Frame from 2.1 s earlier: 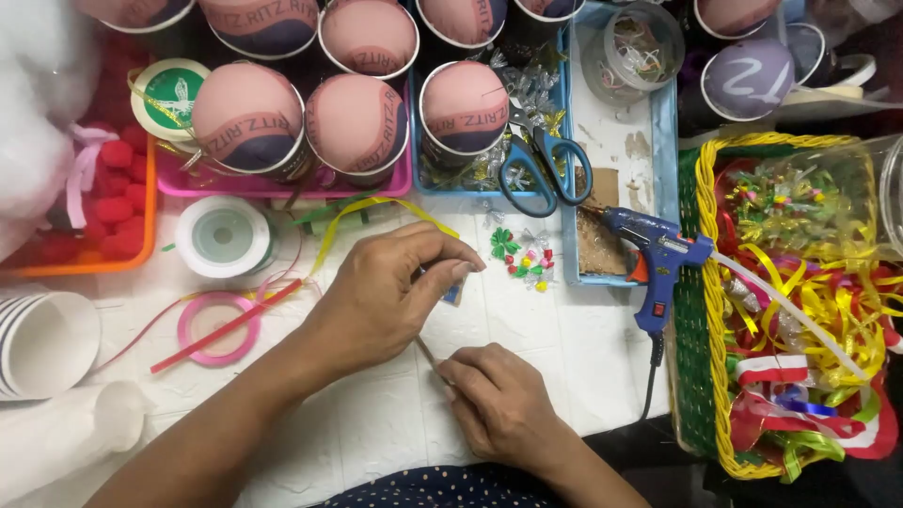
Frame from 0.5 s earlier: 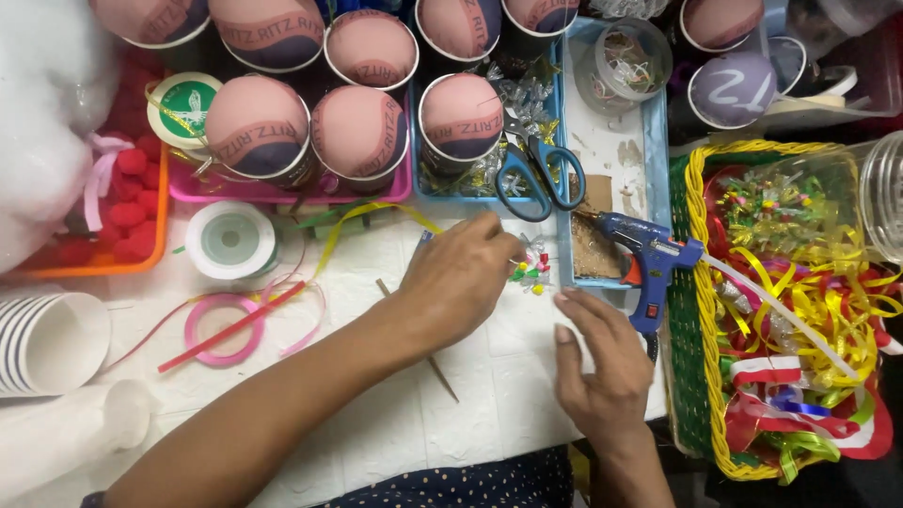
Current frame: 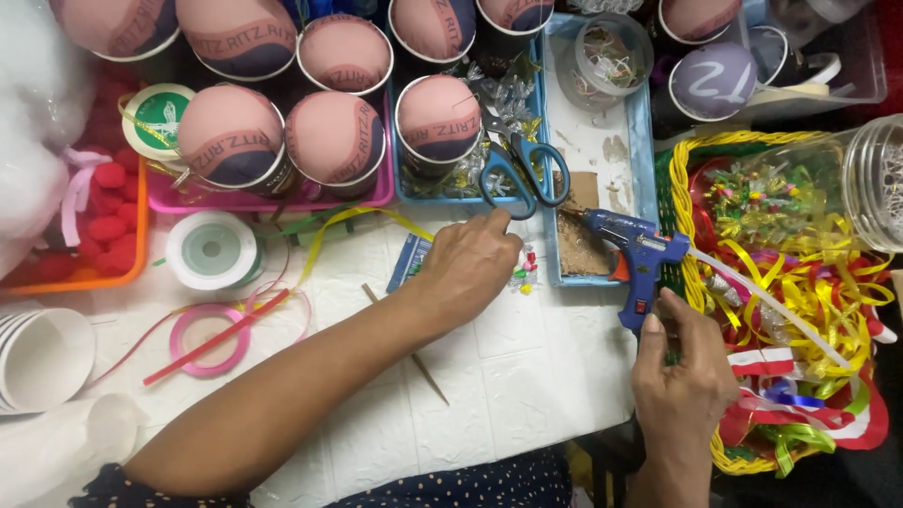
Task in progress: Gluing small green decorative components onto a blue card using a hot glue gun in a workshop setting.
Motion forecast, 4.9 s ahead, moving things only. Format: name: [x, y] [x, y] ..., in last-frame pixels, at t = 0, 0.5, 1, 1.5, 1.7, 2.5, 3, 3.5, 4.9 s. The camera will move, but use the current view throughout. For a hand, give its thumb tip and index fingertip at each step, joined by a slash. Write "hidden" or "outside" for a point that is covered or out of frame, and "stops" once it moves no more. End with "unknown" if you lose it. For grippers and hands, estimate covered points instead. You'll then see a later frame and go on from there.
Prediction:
blue hot glue gun: [642, 250] [641, 248] [681, 275] [694, 307] [686, 299] [642, 260] [632, 254] [595, 261] [572, 332]
tiny pink flower decoration: hidden hidden hidden hidden [528, 265] [548, 274] [528, 260] [467, 277] [442, 299]
left hand: [491, 252]/[485, 267] [493, 257]/[496, 263] [487, 259]/[488, 269] [516, 265]/[508, 259] [523, 268]/[516, 269] [538, 282]/[539, 274] [517, 264]/[518, 257] [458, 286]/[460, 280] [434, 297]/[429, 297]
right hand: [659, 318]/[666, 295] [621, 288]/[638, 273] [651, 313]/[695, 285] [655, 331]/[666, 316] [650, 330]/[646, 318] [609, 287]/[589, 266] [595, 280]/[585, 262] [556, 281]/[570, 252] [558, 365]/[552, 360]

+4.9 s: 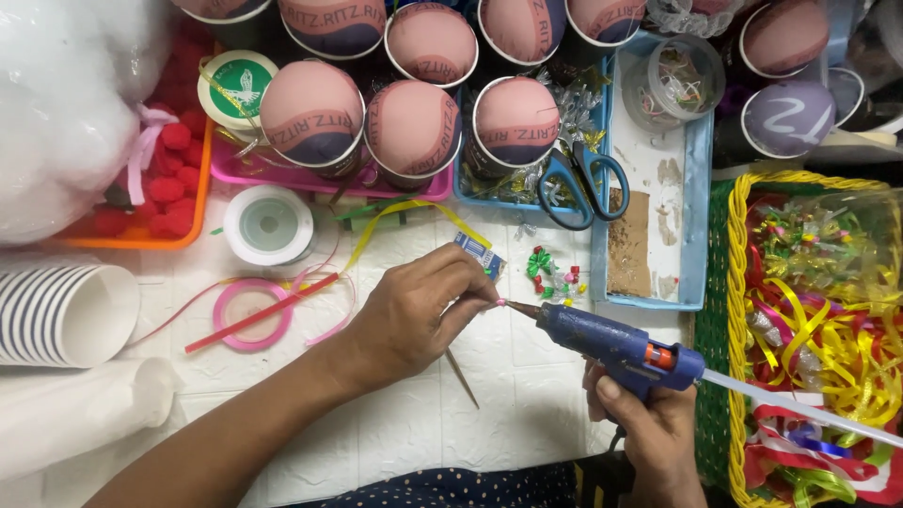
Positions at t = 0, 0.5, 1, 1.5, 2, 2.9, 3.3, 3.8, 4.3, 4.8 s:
blue hot glue gun: [625, 351] [625, 350] [625, 347] [632, 344] [703, 291] [680, 296] stops
pointed wooden stick: [447, 353] [447, 353] [447, 353] [447, 353] [447, 353] [447, 353] [432, 320] [582, 249] [551, 255] [518, 351]
small blue decorated card: [477, 262] [477, 262] [477, 262] [477, 262] [477, 262] [477, 262] [477, 262] [477, 262] [477, 262] [460, 278]
tiny pink flower decoration: [501, 302] [500, 301] [499, 301] [499, 299] [484, 283] [472, 271] [459, 258] [455, 282] [448, 285] [434, 258]
left hand: [493, 299]/[489, 298] [492, 299]/[488, 298] [491, 297]/[487, 298] [488, 295]/[489, 298] [469, 284]/[473, 285] [468, 272]/[459, 278] [457, 258]/[452, 262] [442, 288]/[446, 282] [437, 293]/[438, 286] [433, 259]/[425, 268]
right hand: [600, 381]/[592, 375] [601, 378]/[592, 365] [600, 374]/[589, 357] [609, 373]/[595, 350] [681, 314]/[671, 328] [585, 352]/[579, 339] [453, 334]/[448, 339] [567, 250]/[572, 251] [534, 250]/[538, 251] [507, 336]/[508, 336]

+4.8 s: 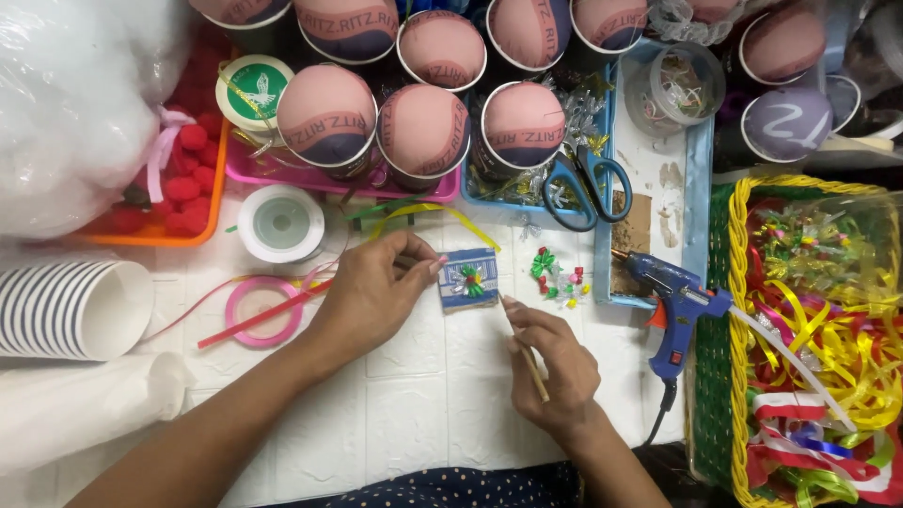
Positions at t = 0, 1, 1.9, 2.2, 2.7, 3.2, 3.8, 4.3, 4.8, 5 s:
pointed wooden stick: [525, 350] [570, 261] [604, 272] [660, 300] [681, 342] [608, 340] [488, 383] [506, 366] [579, 360] [609, 357]
tiny pink flower decoration: [442, 260] [453, 294] [495, 295] [555, 345] [503, 418] [417, 397] [459, 365] [462, 366] [381, 310] [408, 313]
left hand: [441, 261]/[433, 269] [441, 288]/[445, 287] [478, 299]/[479, 295] [554, 350]/[548, 347] [502, 421]/[485, 424] [408, 406]/[415, 398] [456, 369]/[454, 368] [459, 373]/[456, 366] [373, 323]/[372, 321] [400, 320]/[396, 318]
right hand: [514, 336]/[515, 336] [544, 266]/[562, 259] [598, 272]/[615, 265] [631, 307]/[647, 296] [668, 340]/[682, 327] [593, 344]/[589, 333] [457, 379]/[448, 372] [467, 373]/[465, 375] [538, 439]/[544, 451] [586, 478]/[587, 496]

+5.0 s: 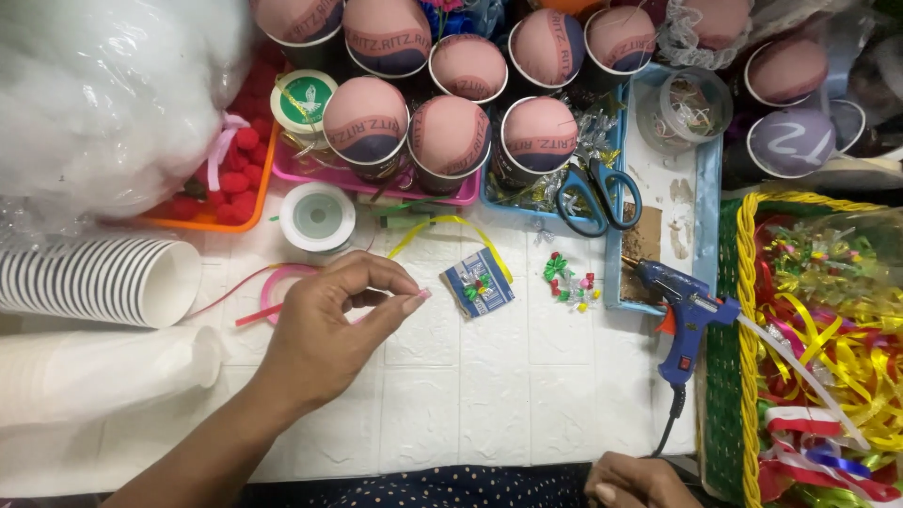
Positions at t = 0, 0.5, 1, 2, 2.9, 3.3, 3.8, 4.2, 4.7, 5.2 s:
pointed wooden stick: [612, 342] [686, 339] [623, 254] [557, 267] stops
tiny pink flower decoration: [425, 294] [464, 301] [470, 287] [469, 286] hidden hidden hidden [477, 286] [476, 288] hidden
left hand: [418, 300]/[414, 298] [456, 299]/[454, 302] [458, 285]/[462, 285] [458, 285]/[458, 291] [461, 280]/[456, 295] [466, 276]/[451, 289] [468, 266]/[451, 281] [464, 277]/[458, 288] stops
right hand: [593, 482]/[593, 501] [677, 332]/[633, 341] [618, 241]/[572, 245] [538, 256]/[528, 257] stops

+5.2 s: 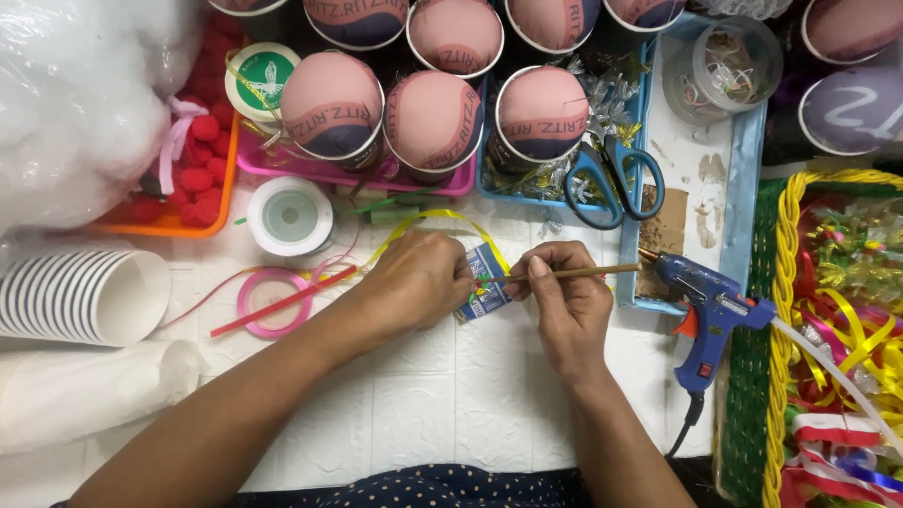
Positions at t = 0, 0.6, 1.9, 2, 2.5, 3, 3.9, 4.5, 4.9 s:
left hand: [466, 279]/[457, 288] [461, 281]/[463, 272] [473, 299]/[473, 277] [473, 294]/[471, 279] [469, 287]/[474, 276] [467, 294]/[480, 277] [463, 283]/[471, 271] [462, 278]/[461, 275] [463, 276]/[457, 278]
right hand: [538, 259]/[529, 262] [550, 255]/[540, 257] [537, 271]/[524, 270] [533, 270]/[522, 272] [531, 273]/[512, 274] stops

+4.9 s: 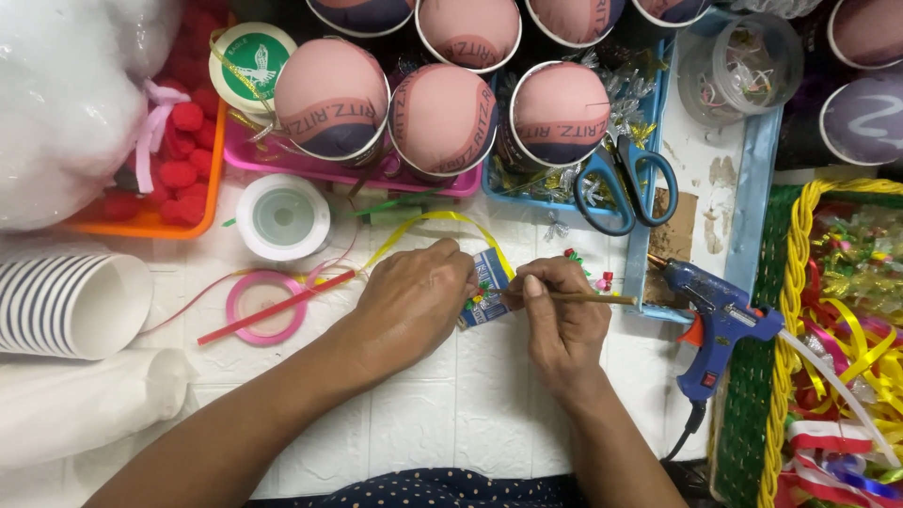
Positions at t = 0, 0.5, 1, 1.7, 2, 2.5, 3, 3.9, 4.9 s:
left hand: [466, 280]/[459, 282] [466, 279]/[459, 281] [471, 295]/[471, 288] [473, 302]/[478, 290] stops

